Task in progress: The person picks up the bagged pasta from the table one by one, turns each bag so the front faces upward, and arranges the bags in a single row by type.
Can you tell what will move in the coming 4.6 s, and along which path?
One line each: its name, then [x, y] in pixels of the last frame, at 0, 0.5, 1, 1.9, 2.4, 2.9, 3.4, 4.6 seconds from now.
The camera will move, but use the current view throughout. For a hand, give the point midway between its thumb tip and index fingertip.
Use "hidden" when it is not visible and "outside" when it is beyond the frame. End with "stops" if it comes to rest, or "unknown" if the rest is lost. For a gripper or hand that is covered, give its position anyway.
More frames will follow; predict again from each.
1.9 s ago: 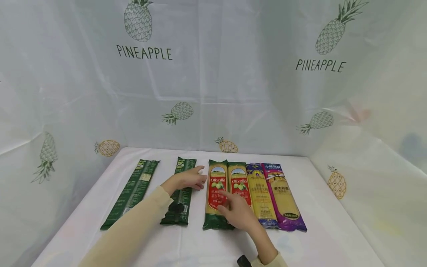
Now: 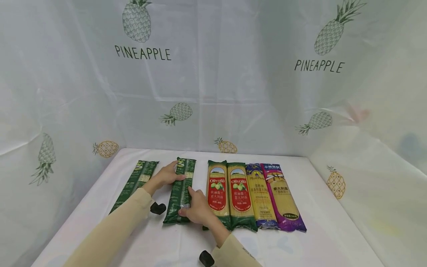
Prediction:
green Olivoilà spaghetti bag: [181, 191] [199, 185] [211, 183] [213, 184] [215, 183] [215, 184] [215, 182] [218, 182]
left hand: [181, 170] [198, 162] [210, 158] [211, 159] [213, 161] [213, 161] [212, 158] [219, 162]
right hand: [183, 201] [202, 199] [218, 194] [220, 192] [220, 193] [219, 193] [224, 190] [224, 191]

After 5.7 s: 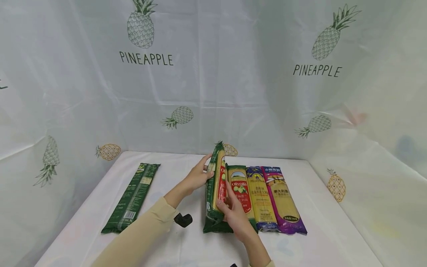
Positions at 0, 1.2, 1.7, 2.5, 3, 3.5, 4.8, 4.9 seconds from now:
green Olivoilà spaghetti bag: [216, 184] [216, 184] [215, 183] [216, 185] [213, 187] [211, 189] [195, 193] [196, 195]
left hand: [214, 163] [215, 165] [214, 163] [215, 165] [212, 164] [210, 164] [194, 172] [194, 174]
right hand: [223, 191] [218, 192] [225, 190] [222, 193] [217, 193] [220, 192] [200, 196] [200, 198]

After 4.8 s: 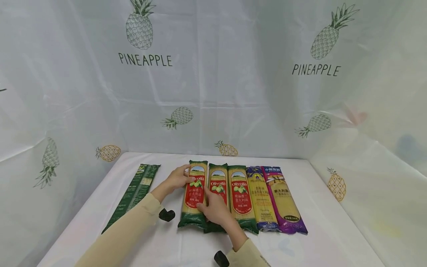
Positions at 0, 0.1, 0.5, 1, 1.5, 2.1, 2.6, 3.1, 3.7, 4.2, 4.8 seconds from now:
left hand: [193, 173] [194, 175] [194, 176] [194, 177] [193, 177] [193, 177] [191, 175] [185, 177] [138, 169] [135, 174] [139, 176]
right hand: [200, 197] [200, 199] [198, 201] [199, 201] [199, 201] [200, 202] [201, 200] [196, 201] [164, 208] [140, 209] [131, 210]

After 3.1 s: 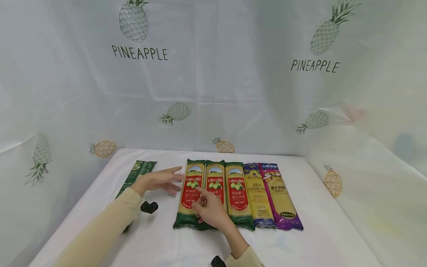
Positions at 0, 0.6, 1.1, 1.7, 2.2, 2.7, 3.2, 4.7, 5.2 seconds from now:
green Olivoilà spaghetti bag: [132, 184] [132, 184] [132, 184] [127, 195] [137, 193] [179, 186] [208, 185] [216, 188] [216, 186]
left hand: [181, 174] [133, 167] [130, 171] [134, 173] [142, 170] [180, 157] [208, 155] [217, 161] [213, 157]
right hand: [192, 199] [160, 206] [135, 207] [127, 208] [140, 205] [182, 199] [214, 192] [221, 191] [225, 189]

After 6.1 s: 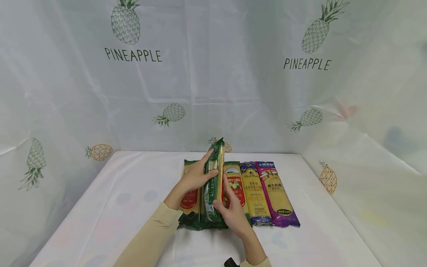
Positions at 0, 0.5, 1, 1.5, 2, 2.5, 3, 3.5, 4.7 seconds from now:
left hand: [216, 161] [213, 161] [209, 160] [212, 158] [216, 162] [210, 160] [211, 161] [215, 160] [206, 158]

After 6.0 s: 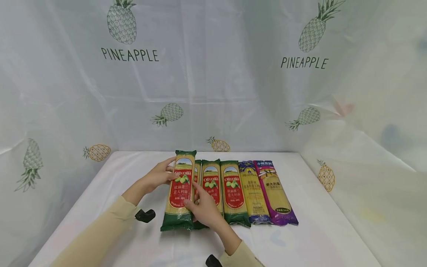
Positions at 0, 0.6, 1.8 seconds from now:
green Olivoilà spaghetti bag: [181, 189] [163, 190] [163, 193]
left hand: [177, 166] [161, 169] [163, 175]
right hand: [187, 193] [167, 193] [166, 197]

